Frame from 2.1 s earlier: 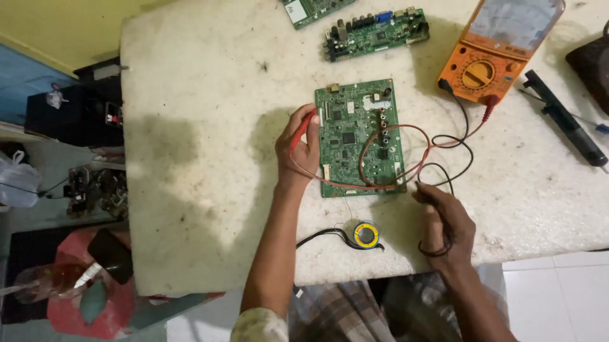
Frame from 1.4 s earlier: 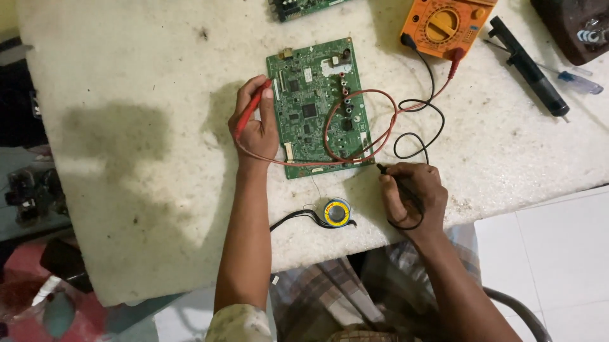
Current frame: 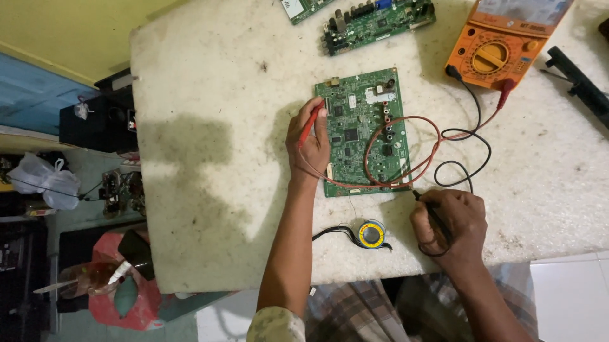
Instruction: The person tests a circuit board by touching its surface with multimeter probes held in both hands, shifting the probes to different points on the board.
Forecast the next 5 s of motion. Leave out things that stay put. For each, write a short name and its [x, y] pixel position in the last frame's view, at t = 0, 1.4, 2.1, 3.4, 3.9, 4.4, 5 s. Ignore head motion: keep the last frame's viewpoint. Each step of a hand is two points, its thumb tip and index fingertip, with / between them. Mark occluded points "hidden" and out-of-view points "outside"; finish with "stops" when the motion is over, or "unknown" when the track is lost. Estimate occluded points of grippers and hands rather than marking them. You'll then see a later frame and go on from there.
right hand: [424, 204]/[420, 204] [423, 204]/[421, 204] [417, 203]/[419, 201] [424, 205]/[423, 202] [422, 203]/[422, 202] [422, 202]/[422, 200] [428, 210]/[423, 218]

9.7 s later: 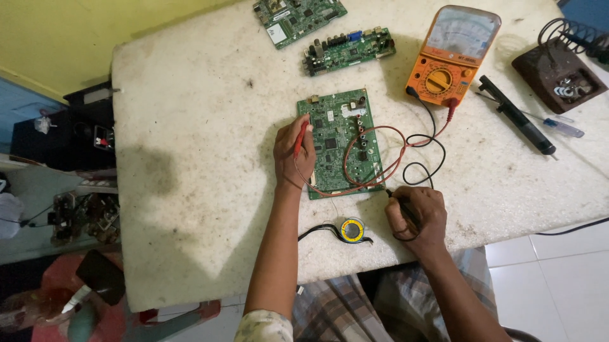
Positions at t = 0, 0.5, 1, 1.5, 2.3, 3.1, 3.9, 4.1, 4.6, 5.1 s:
red multimeter probe: [300, 139] [301, 139] [300, 139] [300, 138] [300, 139] [295, 175] [305, 329] [273, 320] [298, 200] [319, 203]
black multimeter probe: [404, 207] [404, 208] [404, 208] [404, 207] [404, 207] [425, 210] [409, 233] [437, 223] [515, 195] [400, 180]
left hand: [310, 126]/[307, 113] [311, 127]/[308, 113] [310, 126]/[307, 113] [309, 126]/[305, 112] [310, 126]/[305, 112] [309, 160]/[308, 150] [375, 323]/[402, 279] [348, 301]/[369, 254] [316, 173]/[308, 162] [343, 183]/[336, 167]
right hand: [396, 200]/[395, 200] [395, 201]/[396, 200] [395, 201]/[395, 199] [394, 200]/[395, 199] [395, 200]/[395, 200] [414, 193]/[406, 184] [386, 252]/[393, 203] [399, 236]/[394, 230] [495, 195]/[496, 196] [409, 177]/[387, 165]

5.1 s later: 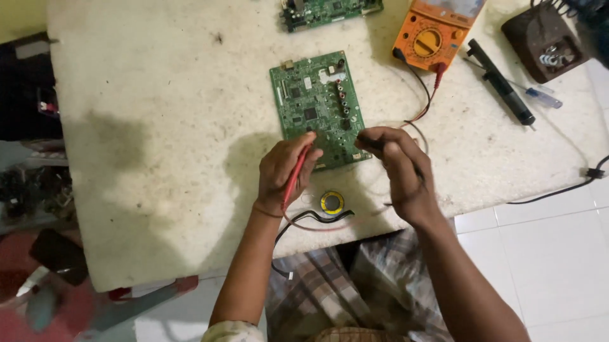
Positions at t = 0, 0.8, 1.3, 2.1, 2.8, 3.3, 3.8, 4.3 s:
red multimeter probe: [296, 175] [276, 127] [271, 116] [278, 113] stops
black multimeter probe: [383, 149] [397, 170] stops
left hand: [321, 152]/[314, 135] [293, 109]/[285, 93] [279, 99]/[267, 84] [287, 96]/[279, 83] stops
right hand: [392, 145]/[369, 133] [375, 165]/[379, 157] [377, 171]/[378, 156] [375, 168]/[376, 161] [378, 166]/[379, 159] stops

